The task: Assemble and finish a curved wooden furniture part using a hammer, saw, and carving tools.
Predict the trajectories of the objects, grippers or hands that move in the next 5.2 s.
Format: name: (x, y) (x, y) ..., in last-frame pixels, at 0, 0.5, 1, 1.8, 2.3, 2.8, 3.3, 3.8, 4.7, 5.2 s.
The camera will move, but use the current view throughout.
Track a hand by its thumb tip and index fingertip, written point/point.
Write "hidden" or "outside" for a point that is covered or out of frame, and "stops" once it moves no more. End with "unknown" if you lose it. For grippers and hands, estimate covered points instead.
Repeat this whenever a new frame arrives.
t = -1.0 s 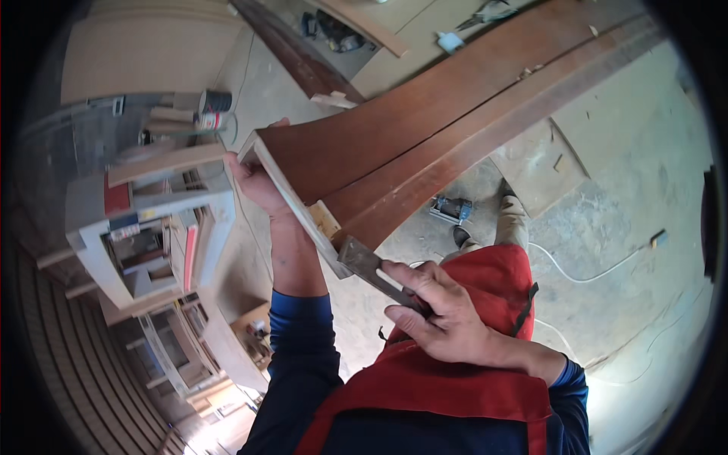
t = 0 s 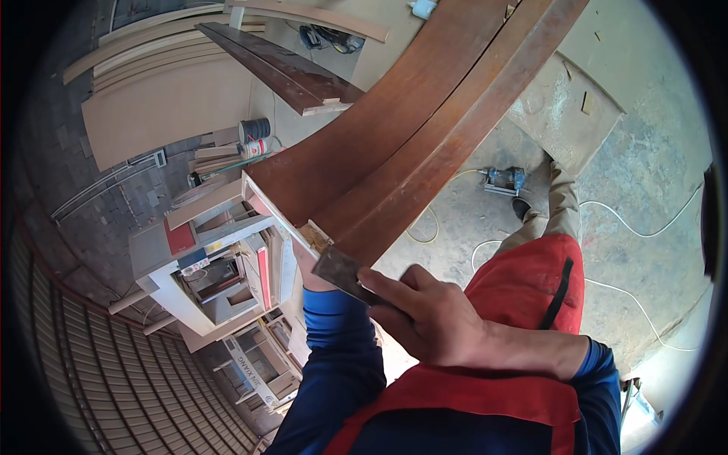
flat metal plane blade: (347, 275) (340, 281) (344, 277) (404, 230) (373, 290) (346, 285) (346, 290) (340, 279) (481, 223) (403, 107)
left hand: (281, 199)/(300, 171) (271, 168)/(278, 173) (273, 156)/(278, 160) (270, 167)/(283, 152) (270, 231)/(290, 191) (250, 191)/(265, 161) (282, 237)/(295, 216) (307, 240)/(316, 219) (305, 280)/(297, 262) (401, 264)/(342, 262)
right hand: (378, 318)/(369, 272) (370, 320)/(361, 274) (374, 320)/(368, 275) (434, 285)/(418, 241) (403, 323)/(399, 279) (379, 328)/(375, 279) (379, 339)/(378, 288) (377, 329)/(377, 280) (476, 292)/(496, 234) (440, 146)/(436, 119)

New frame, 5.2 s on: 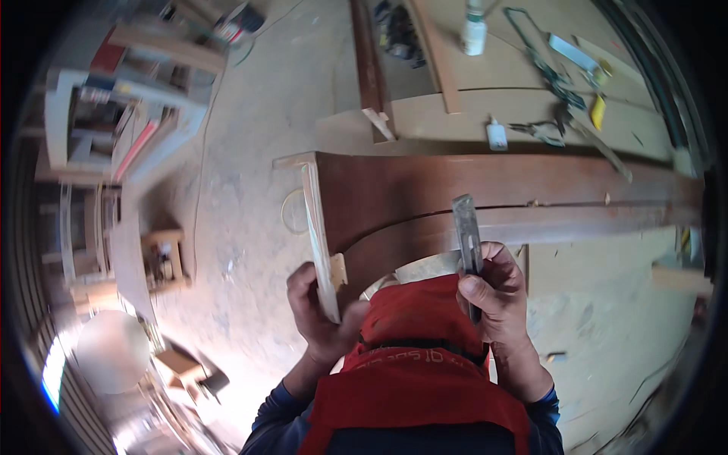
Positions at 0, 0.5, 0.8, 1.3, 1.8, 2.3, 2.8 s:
flat metal plane blade: (468, 233) (446, 183) (354, 213) (321, 251) (318, 250) (322, 278) hidden
left hand: (367, 304)/(315, 269) (364, 272)/(333, 273) (362, 263)/(335, 268) (354, 266)/(328, 268) (352, 262)/(328, 266) (363, 260)/(330, 270) (356, 299)/(303, 278)
right hand: (471, 280)/(473, 255) (471, 205)/(471, 195) (375, 176)/(373, 156) (325, 217)/(316, 187) (320, 216)/(307, 182) (315, 241)/(305, 223) (390, 298)/(379, 296)

